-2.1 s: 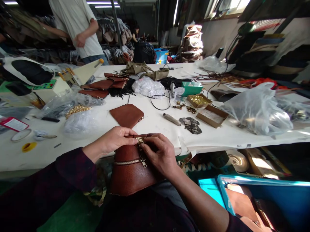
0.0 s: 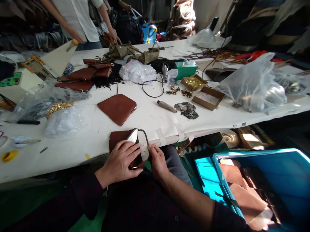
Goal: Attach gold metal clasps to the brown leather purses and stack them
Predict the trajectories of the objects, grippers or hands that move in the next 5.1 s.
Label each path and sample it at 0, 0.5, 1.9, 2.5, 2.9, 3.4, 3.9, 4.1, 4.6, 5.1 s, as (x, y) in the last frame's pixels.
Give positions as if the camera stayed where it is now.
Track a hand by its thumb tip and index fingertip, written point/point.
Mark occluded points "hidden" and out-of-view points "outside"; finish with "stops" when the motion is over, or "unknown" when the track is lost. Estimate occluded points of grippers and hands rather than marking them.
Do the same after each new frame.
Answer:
grey-handled hand tool: (167, 106) (167, 106) (167, 106) (167, 106) (167, 106) (167, 106) (163, 104) (156, 105) (142, 132) (142, 136)
small metal backing plate: hidden hidden (166, 117) (144, 147) (144, 146) (145, 146) (143, 146) (143, 147) stops
right hand: (149, 146)/(148, 149) (149, 144)/(151, 150) (169, 114)/(167, 110) (144, 144)/(144, 143) (145, 144)/(145, 144) (145, 144)/(144, 142) (158, 106)/(161, 101) (152, 105)/(153, 105) (139, 117)/(141, 128) (133, 132)/(140, 138)

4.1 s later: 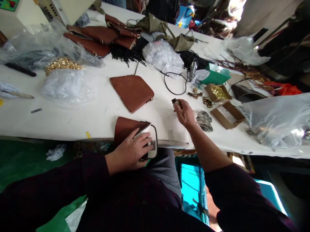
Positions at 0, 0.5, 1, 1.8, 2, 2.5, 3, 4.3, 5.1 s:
brown leather zip purse: (132, 133) (132, 133) (131, 133) (130, 135) (132, 136) (134, 142) (163, 186) (162, 151) (159, 148)
grey-handled hand tool: (178, 104) (162, 132) (161, 137) (168, 142) (167, 142) (163, 158) (164, 158) (173, 140) (164, 130)
left hand: (149, 159)/(154, 148) (149, 159)/(154, 148) (149, 158)/(154, 149) (147, 158)/(153, 146) (148, 160)/(153, 147) (153, 177)/(156, 158) (156, 173)/(160, 158) (158, 147)/(158, 149) (155, 145)/(155, 153)
right hand: (176, 104)/(175, 103) (168, 116)/(161, 127) (154, 130)/(157, 138) (160, 134)/(161, 145) (162, 135)/(163, 146) (156, 158)/(154, 155) (173, 170)/(164, 171) (172, 129)/(168, 138) (164, 113)/(160, 125)

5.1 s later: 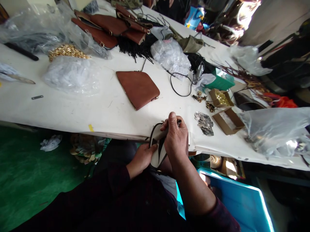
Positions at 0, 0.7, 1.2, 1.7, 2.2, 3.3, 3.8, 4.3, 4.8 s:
brown leather zip purse: (162, 147) (163, 147) (162, 148) (164, 147) (166, 155) (156, 155) (154, 152) stops
grey-handled hand tool: (170, 130) (168, 136) (173, 139) (169, 136) (179, 133) (178, 113) stops
small metal backing plate: (155, 142) (154, 144) (154, 145) (155, 143) (154, 146) (161, 139) (163, 141) stops
strip of translucent tape: hidden hidden hidden hidden hidden (205, 152) (199, 154) (203, 156) (210, 159)
left hand: (158, 144)/(157, 152) (169, 154)/(163, 148) (165, 152)/(161, 150) (164, 151)/(161, 152) (167, 156)/(162, 151) (156, 138)/(152, 135) (159, 140)/(161, 133) (160, 141)/(162, 136) (160, 140)/(164, 138)
right hand: (174, 113)/(168, 125) (169, 127)/(166, 135) (174, 133)/(171, 140) (171, 133)/(168, 140) (194, 130)/(184, 137) (187, 154)/(182, 154) (204, 155)/(201, 155) unknown

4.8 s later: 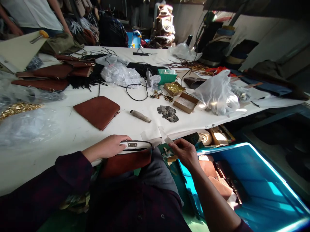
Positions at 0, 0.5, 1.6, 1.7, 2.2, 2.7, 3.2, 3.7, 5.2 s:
brown leather zip purse: (127, 159) (122, 161) (116, 165) (116, 165) (117, 167) (115, 169) (118, 169) (124, 171) (168, 171)
strip of translucent tape: (168, 140) (125, 147) hidden hidden hidden hidden hidden hidden hidden
left hand: (127, 145)/(133, 142) (123, 150)/(131, 143) (126, 151)/(126, 152) (126, 150)/(127, 151) (128, 151)/(124, 149) (128, 152)/(126, 153) (130, 153)/(128, 154) (128, 154)/(122, 160) (121, 189)/(126, 178)
right hand: (168, 142)/(172, 147) (131, 149)/(135, 149) (127, 149)/(130, 149) (127, 150)/(131, 150) (126, 150)/(131, 150) (126, 152)/(130, 153) (135, 161)/(139, 164) (170, 139)/(171, 146) (201, 189)/(191, 180)

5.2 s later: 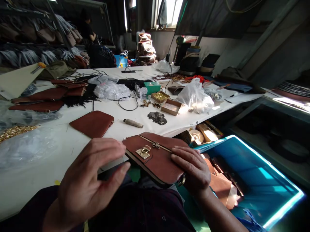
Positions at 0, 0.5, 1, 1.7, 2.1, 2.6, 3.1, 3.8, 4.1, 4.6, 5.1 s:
brown leather zip purse: (156, 155) (211, 147) hidden hidden hidden hidden hidden hidden hidden hidden hidden
brown leather zip purse: (93, 124) (93, 124) (93, 124) (95, 121) (96, 134) stops
gold metal clasp: hidden hidden hidden (144, 102) (141, 105) (121, 116) (109, 141) (106, 146) (104, 145) (106, 148) (110, 145)
right hand: (181, 163)/(171, 156) (226, 154)/(226, 147) (156, 134)/(158, 131) (143, 104)/(143, 103) (142, 105)/(141, 104) (125, 117)/(125, 117) (111, 144)/(112, 131) (112, 135)/(111, 122) (106, 150)/(107, 148) (112, 146)/(105, 146) (110, 149)/(112, 147)

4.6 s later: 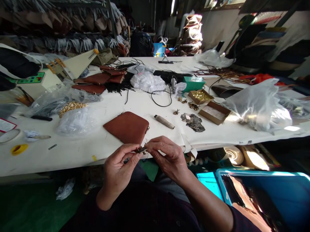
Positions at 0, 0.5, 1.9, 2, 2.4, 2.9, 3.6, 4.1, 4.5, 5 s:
brown leather zip purse: (127, 127) (127, 127) (127, 127) (128, 129) (122, 121) (124, 134) (140, 143) (140, 145) (138, 148) (137, 147)
gold metal clasp: (142, 150) (146, 148) (154, 149) (153, 150) (160, 145) (162, 149) (145, 140) (145, 139) (139, 133) (139, 133)
left hand: (141, 154)/(138, 146) (143, 154)/(144, 150) (141, 129)/(140, 125) (146, 127)/(142, 117) (137, 125)/(141, 120) (116, 123)/(117, 116) (133, 136)/(130, 126) (135, 135)/(133, 128) (132, 136)/(136, 131) (133, 136)/(136, 135)
right hand: (149, 151)/(143, 149) (145, 152)/(148, 151) (154, 152)/(157, 154) (153, 151)/(156, 153) (161, 145)/(163, 149) (162, 152)/(164, 153) (142, 141)/(146, 144) (143, 141)/(146, 144) (138, 134)/(141, 137) (137, 134)/(140, 137)

